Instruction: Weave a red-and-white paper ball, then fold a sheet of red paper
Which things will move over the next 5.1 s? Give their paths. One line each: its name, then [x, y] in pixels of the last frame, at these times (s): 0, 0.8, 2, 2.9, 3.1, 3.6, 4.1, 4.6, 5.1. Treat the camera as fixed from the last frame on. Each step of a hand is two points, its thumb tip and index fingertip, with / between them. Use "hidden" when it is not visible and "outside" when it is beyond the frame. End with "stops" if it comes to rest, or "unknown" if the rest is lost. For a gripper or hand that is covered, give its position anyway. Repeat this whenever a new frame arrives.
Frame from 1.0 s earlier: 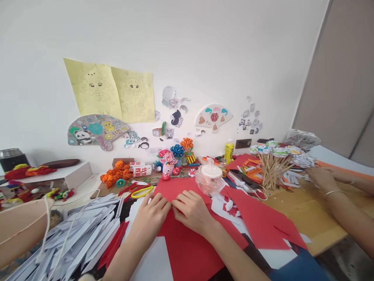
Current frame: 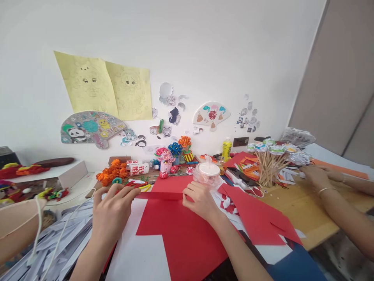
red square paper sheet: [164, 196] [167, 186] [169, 226] [175, 225] [175, 226] [175, 225] [170, 219] [171, 226] [169, 228]
left hand: [132, 193]/[140, 193] [151, 190]/[151, 190] [164, 210]/[166, 215] [162, 214]/[164, 218] [158, 213]/[159, 217] [148, 215]/[149, 220] [153, 197]/[157, 193] [158, 208]/[166, 214] [153, 212]/[163, 221]
right hand: [186, 195]/[186, 201] [185, 185]/[175, 191] [173, 205]/[175, 208] [182, 200]/[181, 206] [185, 197]/[183, 203] [188, 196]/[186, 201] [187, 197]/[183, 200] [172, 209]/[170, 210] [174, 212]/[172, 220]

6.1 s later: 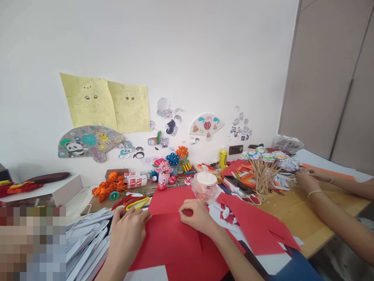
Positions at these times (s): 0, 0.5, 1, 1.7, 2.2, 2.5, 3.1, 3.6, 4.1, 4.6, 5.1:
red square paper sheet: [167, 237] [167, 232] [175, 235] [176, 240] [176, 240] [175, 240] [173, 239] [172, 244] [173, 250] [175, 251] [164, 247]
left hand: [141, 217]/[148, 223] [144, 214]/[147, 222] [162, 222]/[164, 225] [168, 222]/[169, 226] [164, 229]/[168, 231] [164, 230]/[168, 232] [161, 228]/[165, 232] [162, 222]/[165, 228] [168, 223]/[168, 234] [169, 224]/[169, 235] [154, 214]/[154, 222]
right hand: [183, 214]/[179, 218] [184, 205]/[181, 208] [181, 207]/[177, 212] [175, 213]/[173, 218] [175, 214]/[173, 220] [178, 210]/[175, 217] [182, 206]/[178, 212] [174, 218]/[171, 220] [173, 227]/[173, 230] [176, 232]/[176, 234] [182, 228]/[182, 230]

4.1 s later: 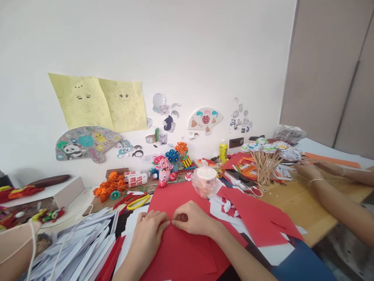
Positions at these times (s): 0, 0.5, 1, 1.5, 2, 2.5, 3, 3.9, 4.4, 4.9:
red square paper sheet: [174, 246] [176, 247] [165, 243] [153, 228] [158, 223] [162, 221] [169, 222] [165, 233] [158, 220] [158, 216]
left hand: [168, 220]/[169, 231] [170, 221]/[170, 232] [153, 212]/[154, 220] [135, 206]/[139, 211] [146, 203]/[148, 207] [147, 204]/[148, 209] [173, 228]/[172, 206] [148, 204]/[148, 199] [142, 206]/[149, 191] [173, 214]/[172, 195]
right hand: [174, 224]/[174, 227] [177, 228]/[177, 231] [183, 224]/[183, 226] [188, 215]/[188, 217] [181, 198]/[180, 196] [182, 198]/[182, 201] [184, 195]/[189, 202] [182, 201]/[184, 203] [180, 210]/[187, 213] [182, 201]/[182, 198]

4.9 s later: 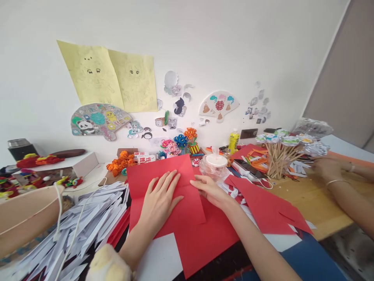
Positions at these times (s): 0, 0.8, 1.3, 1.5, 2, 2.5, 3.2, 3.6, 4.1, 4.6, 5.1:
red square paper sheet: [166, 194] [173, 199] [176, 186] [177, 186] [175, 186] [172, 184] [174, 192] [173, 188] [172, 184] [170, 193] [173, 190]
left hand: [180, 193]/[180, 176] [179, 196]/[175, 173] [153, 178]/[139, 166] [155, 179]/[143, 172] [159, 182]/[154, 177] [158, 184]/[153, 172] [152, 183]/[149, 174] [165, 184]/[165, 171] [175, 185]/[175, 185] [179, 189]/[181, 193] [163, 183]/[165, 188]
right hand: [190, 182]/[190, 180] [193, 179]/[193, 174] [198, 173]/[195, 169] [199, 173]/[198, 167] [197, 174]/[196, 170] [195, 178]/[194, 166] [193, 178]/[194, 175] [194, 177]/[195, 176] [193, 180]/[191, 180] [190, 184]/[189, 185] [197, 175]/[197, 176]

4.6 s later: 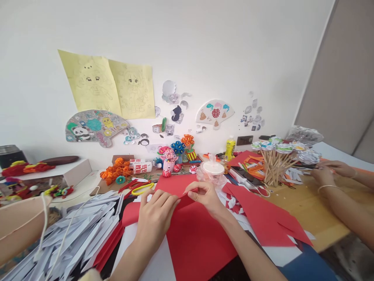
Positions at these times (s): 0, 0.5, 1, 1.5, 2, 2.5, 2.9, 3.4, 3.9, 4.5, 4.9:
red square paper sheet: [167, 204] [170, 200] [173, 200] [170, 202] [167, 197] [170, 203] [171, 201] [172, 194] [173, 202] [171, 195] [170, 194]
left hand: [176, 199]/[178, 204] [159, 193]/[161, 198] [154, 192]/[155, 196] [146, 192]/[147, 196] [138, 193]/[147, 196] [178, 202]/[179, 205] [175, 203]/[177, 208] [162, 199]/[165, 206] [173, 209]/[175, 217] [158, 203]/[155, 213] [148, 196]/[149, 202]
right hand: [187, 194]/[186, 195] [194, 184]/[194, 184] [196, 181]/[194, 183] [192, 183]/[191, 180] [194, 184]/[191, 189] [184, 197]/[181, 202] [185, 196]/[180, 204] [191, 187]/[186, 188] [181, 201]/[180, 211] [186, 195]/[184, 203] [188, 194]/[185, 203]

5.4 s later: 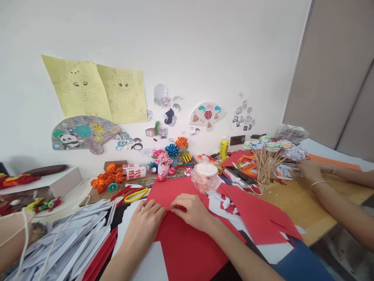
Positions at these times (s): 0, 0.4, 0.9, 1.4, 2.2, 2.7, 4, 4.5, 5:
red square paper sheet: [166, 205] [166, 204] [164, 195] [158, 191] [180, 214] [178, 219] [174, 228] stops
left hand: [159, 211]/[166, 218] [155, 209]/[163, 215] [141, 201]/[148, 203] [143, 200]/[145, 200] [158, 199]/[156, 187] [149, 208]/[150, 207] [156, 211]/[157, 219] [158, 206]/[161, 208] [163, 210]/[167, 216]
right hand: [172, 210]/[171, 211] [174, 207]/[172, 210] [184, 196]/[180, 199] [181, 193]/[178, 193] [177, 197]/[174, 195] [180, 202]/[179, 205] [179, 201]/[179, 207] [178, 203]/[177, 208] [172, 212]/[169, 213]

